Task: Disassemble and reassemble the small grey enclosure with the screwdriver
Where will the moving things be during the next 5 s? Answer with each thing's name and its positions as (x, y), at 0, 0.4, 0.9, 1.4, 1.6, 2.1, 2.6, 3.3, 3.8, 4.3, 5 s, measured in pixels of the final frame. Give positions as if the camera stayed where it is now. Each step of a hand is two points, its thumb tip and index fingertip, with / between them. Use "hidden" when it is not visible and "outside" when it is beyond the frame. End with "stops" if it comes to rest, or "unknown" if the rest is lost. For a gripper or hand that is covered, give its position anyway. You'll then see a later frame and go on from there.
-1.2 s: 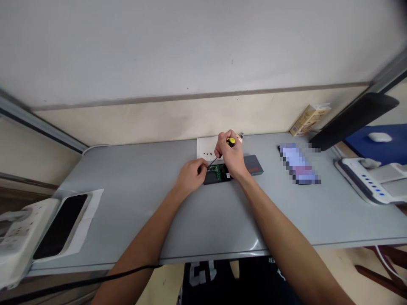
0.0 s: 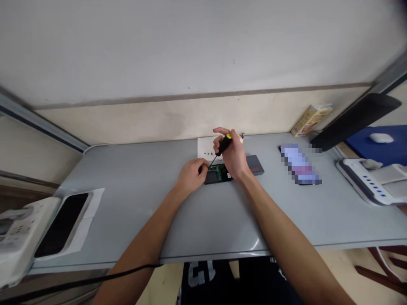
black and yellow screwdriver: (221, 148) (224, 150) (225, 148) (224, 149) (235, 139) (267, 167) (245, 171) (243, 149) (234, 149) (239, 148) (242, 147)
grey enclosure body with circuit board: (218, 174) (217, 174) (218, 174) (217, 174) (216, 173) (217, 174) (219, 174) (225, 175) (227, 171) (222, 168) (223, 168)
grey enclosure cover with red lettering: (253, 165) (253, 165) (253, 165) (253, 165) (251, 167) (249, 168) (229, 174) (226, 172) (227, 168) (222, 164) (223, 163)
left hand: (204, 166)/(210, 167) (204, 167)/(210, 167) (204, 166)/(210, 167) (204, 167)/(210, 167) (207, 169)/(212, 168) (209, 185)/(212, 161) (216, 187)/(215, 159) (217, 185)/(217, 168) (216, 175)/(215, 169) (207, 159)/(204, 173) (195, 157)/(195, 142)
right hand: (232, 128)/(218, 137) (221, 133)/(224, 142) (222, 133)/(223, 141) (223, 133)/(225, 140) (228, 134)/(223, 135) (258, 174)/(251, 163) (240, 183)/(232, 170) (261, 130)/(243, 141) (246, 137)/(236, 146) (256, 133)/(243, 143) (258, 132)/(246, 142)

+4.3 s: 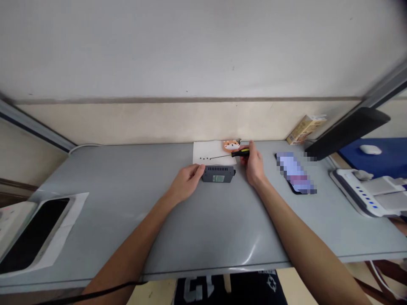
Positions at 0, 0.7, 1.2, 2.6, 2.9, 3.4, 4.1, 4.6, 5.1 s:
left hand: (203, 165)/(199, 179) (191, 162)/(191, 147) (181, 162)/(183, 141) (198, 163)/(184, 182) (199, 163)/(185, 182) (201, 165)/(186, 182) (206, 171)/(186, 180) (205, 170)/(187, 181) (202, 169)/(185, 183)
right hand: (254, 140)/(240, 150) (256, 139)/(243, 149) (257, 138)/(244, 149) (250, 139)/(240, 153) (247, 141)/(238, 154) (246, 141)/(237, 154) (250, 140)/(239, 153) (245, 142)/(235, 151) (257, 138)/(243, 148)

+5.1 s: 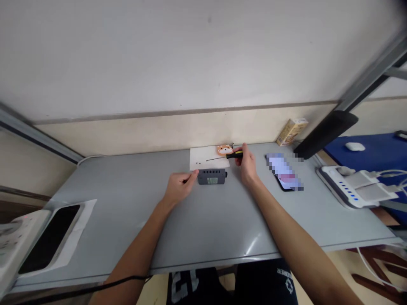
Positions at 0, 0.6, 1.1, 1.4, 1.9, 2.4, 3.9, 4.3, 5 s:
black and yellow screwdriver: (230, 156) (246, 158) stops
left hand: (198, 173)/(182, 186) (212, 176)/(201, 191) (190, 164)/(194, 158) (195, 168)/(202, 161) (189, 168)/(200, 158) (185, 164)/(194, 153) (217, 177)/(219, 175) (218, 177)/(222, 174) (217, 178)/(223, 176)
right hand: (245, 143)/(234, 152) (258, 141)/(251, 153) (255, 142)/(249, 153) (255, 141)/(249, 153) (256, 141)/(250, 153) (256, 141)/(250, 153) (254, 143)/(249, 153) (254, 143)/(249, 153) (257, 140)/(251, 152)

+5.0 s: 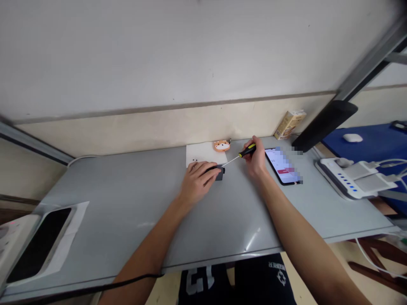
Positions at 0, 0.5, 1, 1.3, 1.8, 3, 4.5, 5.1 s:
black and yellow screwdriver: (243, 152) (220, 153) (216, 156) (225, 151) (228, 150) (226, 155) stops
grey enclosure cover with red lettering: (212, 169) (209, 170) (209, 169) (213, 171) (215, 178) (212, 172) stops
left hand: (214, 174)/(221, 173) (183, 159)/(188, 158) (201, 177)/(203, 167) (204, 171)/(204, 166) (212, 190)/(213, 167) (190, 160)/(196, 160) (190, 169)/(198, 166) (191, 170)/(201, 169)
right hand: (255, 134)/(248, 147) (230, 142)/(222, 151) (224, 147)/(219, 154) (237, 140)/(227, 147) (240, 138)/(230, 147) (235, 141)/(230, 150) stops

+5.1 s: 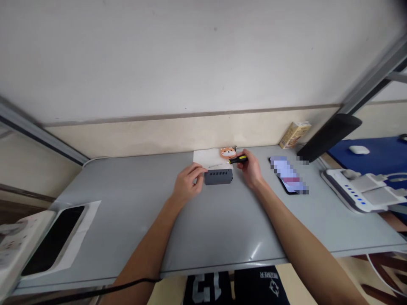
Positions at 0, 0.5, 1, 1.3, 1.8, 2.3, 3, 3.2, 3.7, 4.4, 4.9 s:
black and yellow screwdriver: (233, 161) (221, 162) (233, 157) (245, 158) (245, 161) (246, 162) (246, 162) (246, 162) (252, 155) (256, 156) (246, 183)
left hand: (199, 174)/(208, 173) (195, 169)/(202, 166) (209, 179)/(215, 173) (215, 182)/(221, 173) (218, 180)/(223, 173) (218, 179)/(222, 174) (218, 180)/(223, 175) (218, 179)/(223, 175) (210, 174)/(216, 167) (210, 180)/(210, 171) (215, 178)/(216, 175)
right hand: (243, 148)/(237, 156) (227, 157)/(222, 160) (243, 149)/(238, 154) (255, 150)/(254, 154) (253, 146)/(252, 155) (253, 146)/(252, 156) (253, 147)/(252, 157) (253, 147)/(253, 156) (262, 143)/(261, 152) (274, 137)/(266, 149) (248, 167)/(244, 182)

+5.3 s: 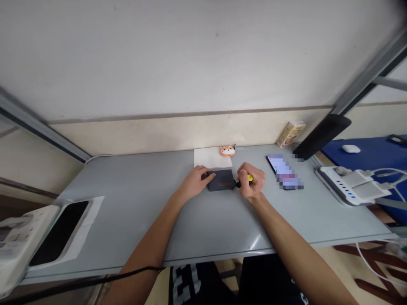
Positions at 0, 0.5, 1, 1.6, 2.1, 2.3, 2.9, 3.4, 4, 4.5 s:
black and yellow screwdriver: (240, 183) (225, 186) (237, 182) (248, 172) (249, 166) (248, 166) (251, 163) (236, 170) (238, 172) (234, 178)
grey enclosure body with circuit board: (221, 180) (218, 181) (220, 181) (221, 181) (219, 180) (219, 180) (214, 184) (207, 188) stops
grey enclosure cover with red lettering: (221, 180) (218, 180) (220, 180) (222, 179) (219, 180) (219, 180) (213, 183) (207, 187) stops
left hand: (215, 174)/(216, 175) (213, 174)/(214, 174) (211, 173)/(216, 174) (232, 192)/(231, 189) (206, 161)/(205, 163) (206, 163)/(205, 163) (213, 185)/(216, 176) (205, 175)/(213, 174) (207, 173)/(215, 176) (212, 174)/(217, 178)
right hand: (240, 171)/(240, 183) (231, 176)/(225, 185) (242, 169)/(237, 181) (260, 154)/(253, 166) (264, 150)/(256, 159) (263, 151)/(255, 159) (268, 146)/(256, 156) (246, 153)/(237, 163) (248, 153)/(240, 166) (242, 155)/(236, 169)

